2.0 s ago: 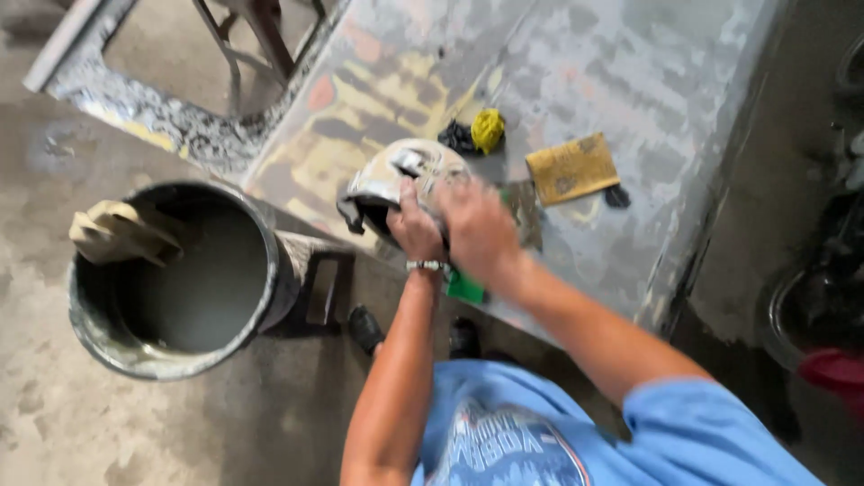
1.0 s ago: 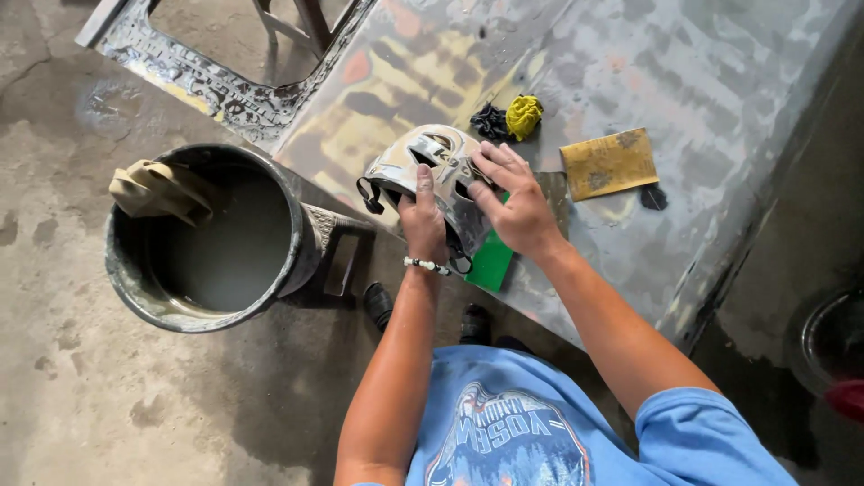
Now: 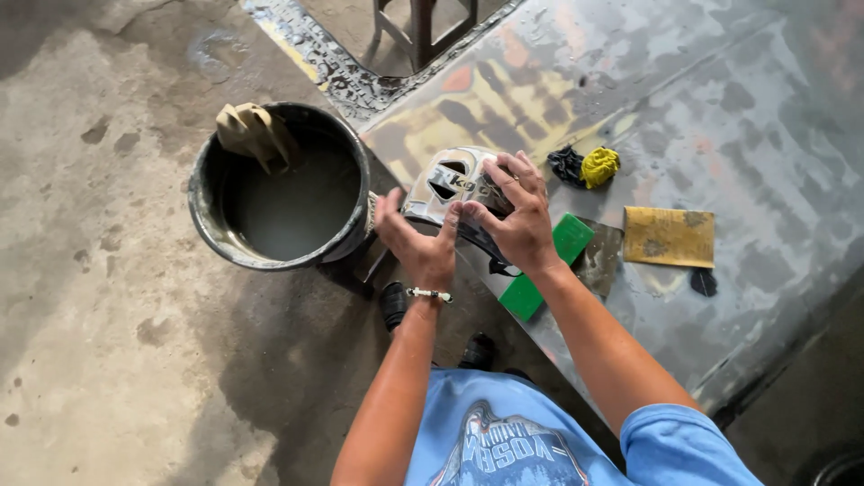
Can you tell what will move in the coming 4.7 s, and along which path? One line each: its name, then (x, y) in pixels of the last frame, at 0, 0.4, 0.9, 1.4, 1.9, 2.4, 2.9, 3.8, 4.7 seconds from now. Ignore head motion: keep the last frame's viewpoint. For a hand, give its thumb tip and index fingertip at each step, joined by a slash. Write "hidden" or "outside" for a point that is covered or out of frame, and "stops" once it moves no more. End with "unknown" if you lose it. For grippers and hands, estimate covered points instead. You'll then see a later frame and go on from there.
sanded vented helmet: (462, 196) (462, 194) (458, 192) (450, 193) (447, 191) (446, 186) (449, 193) (471, 191) (468, 190)
left hand: (459, 206)/(395, 190) (445, 206)/(426, 180) (445, 205)/(425, 187) (434, 207)/(413, 188) (413, 196)/(406, 181) (421, 202)/(402, 184) (438, 193)/(404, 161) (494, 225)/(476, 171) (466, 241)/(487, 240)
right hand: (468, 209)/(487, 165) (465, 207)/(478, 162) (470, 196)/(476, 156) (464, 201)/(467, 159) (458, 225)/(458, 157) (456, 194)/(457, 157) (476, 182)/(463, 157) (493, 236)/(497, 192) (487, 229)/(506, 185)

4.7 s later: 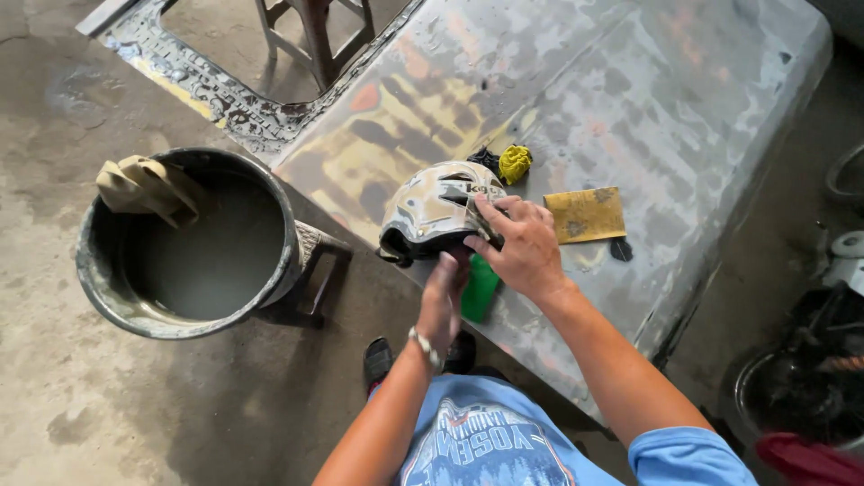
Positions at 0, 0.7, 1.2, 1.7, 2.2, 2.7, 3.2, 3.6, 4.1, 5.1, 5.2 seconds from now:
sanded vented helmet: (441, 209) (430, 210) (429, 183) (441, 196) (446, 194) (454, 189) (458, 191) stops
small folded gray sandpaper: (478, 216) (478, 206) (472, 191) (490, 186) (498, 184) (507, 181) (517, 181) (512, 193) (506, 209) hidden hidden
left hand: (446, 257)/(465, 250) (424, 201)/(440, 194) (428, 172)/(450, 161) (461, 191)/(479, 182) (465, 197)/(486, 188) (476, 196)/(500, 190) (478, 198)/(500, 195) (480, 191)/(502, 185) (480, 194)/(503, 188) (479, 196)/(502, 190) (481, 200)/(507, 193)
right hand: (469, 244)/(478, 198) (477, 221)/(473, 193) (469, 213)/(467, 180) (489, 199)/(491, 173) (498, 195)/(501, 170) (506, 189)/(511, 170) (515, 191)/(520, 169) (513, 224)/(517, 186) (509, 225)/(512, 195) (516, 222)/(517, 190) (520, 206)/(521, 178)

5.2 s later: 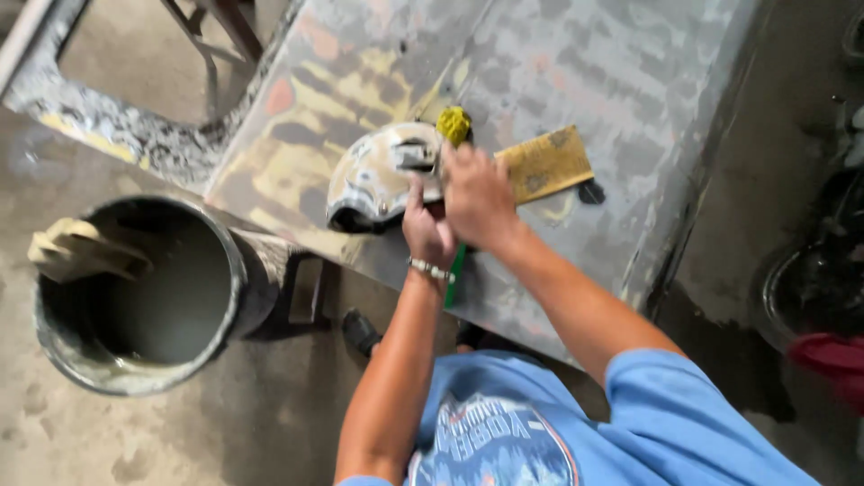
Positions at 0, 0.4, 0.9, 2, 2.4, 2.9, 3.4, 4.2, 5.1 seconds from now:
sanded vented helmet: (393, 175) (392, 176) (393, 182) (388, 193) (391, 199) (383, 208) (370, 215) (360, 207) (372, 207)
small folded gray sandpaper: hidden hidden (491, 148) (451, 175) (442, 181) (450, 180) (435, 203) (367, 197) (378, 196)
left hand: (415, 181)/(442, 167) (413, 181)/(440, 165) (392, 187)/(406, 168) (385, 209)/(398, 188) (387, 218)/(402, 199) (370, 223)/(392, 200) (381, 212)/(344, 206) (345, 179)/(329, 190) (357, 164)/(345, 166)
right hand: (450, 183)/(447, 150) (442, 194)/(435, 159) (494, 157)/(487, 158) (423, 191)/(445, 154) (406, 203)/(442, 150) (428, 186)/(448, 159) (415, 211)/(418, 185) (386, 217)/(360, 191) (390, 219)/(372, 192)

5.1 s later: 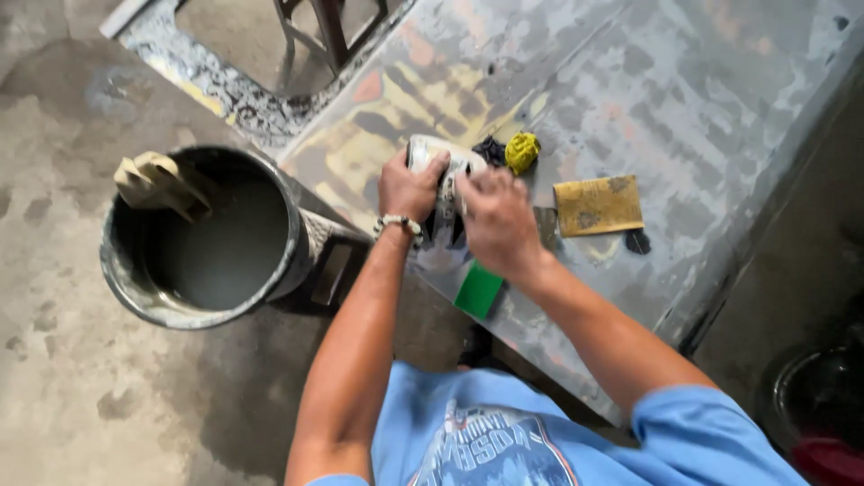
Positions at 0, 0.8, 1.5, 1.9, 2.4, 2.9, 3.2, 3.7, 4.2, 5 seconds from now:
sanded vented helmet: (445, 196) (439, 196) (440, 200) (438, 205) (436, 207) (439, 204) (436, 204) (438, 209) (436, 212) (434, 194)
small folded gray sandpaper: (463, 184) (472, 167) (472, 187) (471, 185) (469, 184) (473, 180) (462, 191) (464, 195) (480, 172) (474, 198)
left hand: (447, 152)/(429, 153) (429, 142)/(415, 156) (446, 155)/(420, 158) (441, 155)/(422, 156) (442, 159)/(422, 157) (441, 158)/(422, 157) (440, 158)/(423, 156) (444, 162)/(421, 154) (435, 166)/(413, 165) (428, 185)/(441, 186)
right hand: (468, 208)/(458, 179) (458, 177)/(466, 176) (462, 187)/(483, 165) (458, 185)/(479, 164) (456, 186)/(476, 164) (457, 184)/(472, 163) (447, 200)/(465, 166) (451, 201)/(463, 171) (467, 168)/(476, 169) (460, 190)/(488, 169)

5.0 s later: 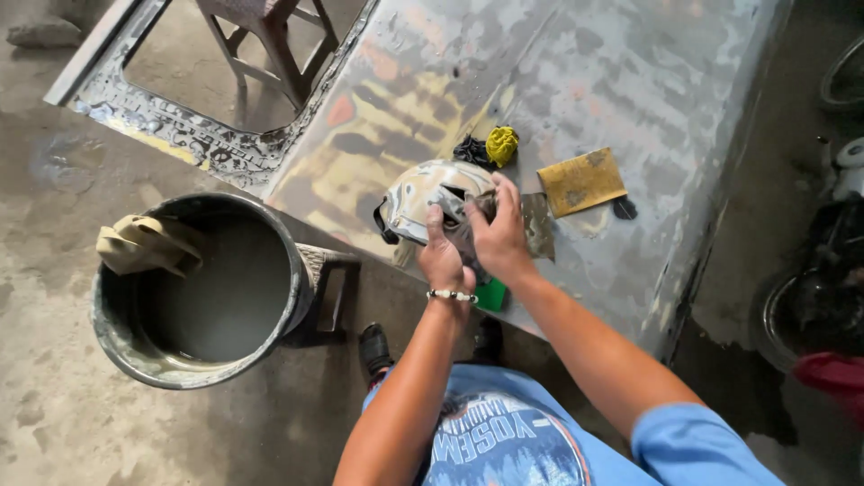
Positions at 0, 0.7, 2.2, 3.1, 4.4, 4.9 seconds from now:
sanded vented helmet: (439, 207) (450, 195) (488, 214) (473, 227) (477, 227) (459, 248)
small folded gray sandpaper: (485, 207) (510, 172) (511, 172) (483, 201) hidden (536, 202)
left hand: (433, 200)/(444, 197) (454, 199)/(465, 197) (485, 188)/(451, 195) (445, 203)/(438, 204) (451, 229)/(452, 231) (407, 242)/(408, 236)
right hand: (469, 201)/(493, 177) (497, 172)/(511, 172) (499, 179)/(511, 161) (472, 206)/(481, 177) (463, 204)/(476, 172) (530, 183)/(529, 185)

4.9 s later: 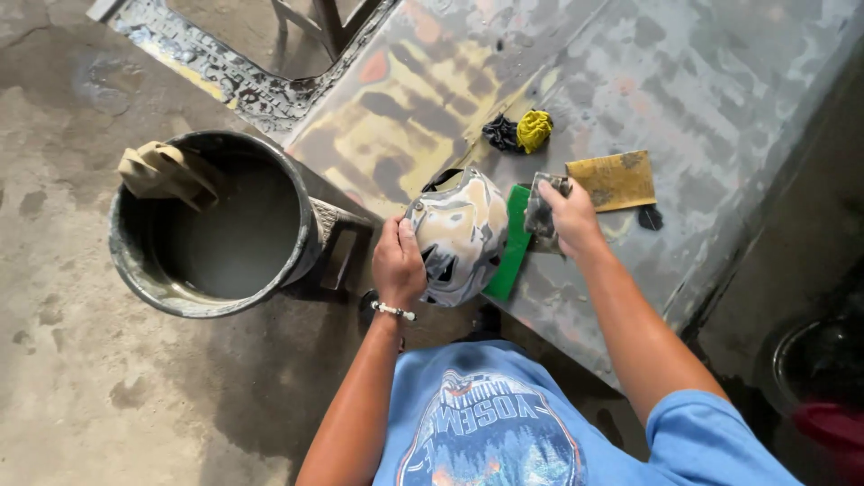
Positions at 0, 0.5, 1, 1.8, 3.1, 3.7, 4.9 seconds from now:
sanded vented helmet: (458, 236) (460, 226) (472, 213) (469, 220) (434, 215) (439, 209) (444, 204)
small folded gray sandpaper: (544, 204) (548, 217) (567, 222) hidden (504, 213) (502, 194) (505, 188)
left hand: (407, 221)/(409, 216) (378, 213)/(406, 208) (370, 217)/(411, 204) (376, 242)/(405, 220) (392, 216)/(410, 204) (401, 203)/(416, 197) (409, 194)/(418, 188)
right hand: (541, 184)/(540, 186) (542, 209)/(539, 205) (566, 203)/(565, 200) (554, 232)/(515, 227) (467, 234)/(491, 186) (477, 197)/(488, 177) (481, 193)/(495, 171)

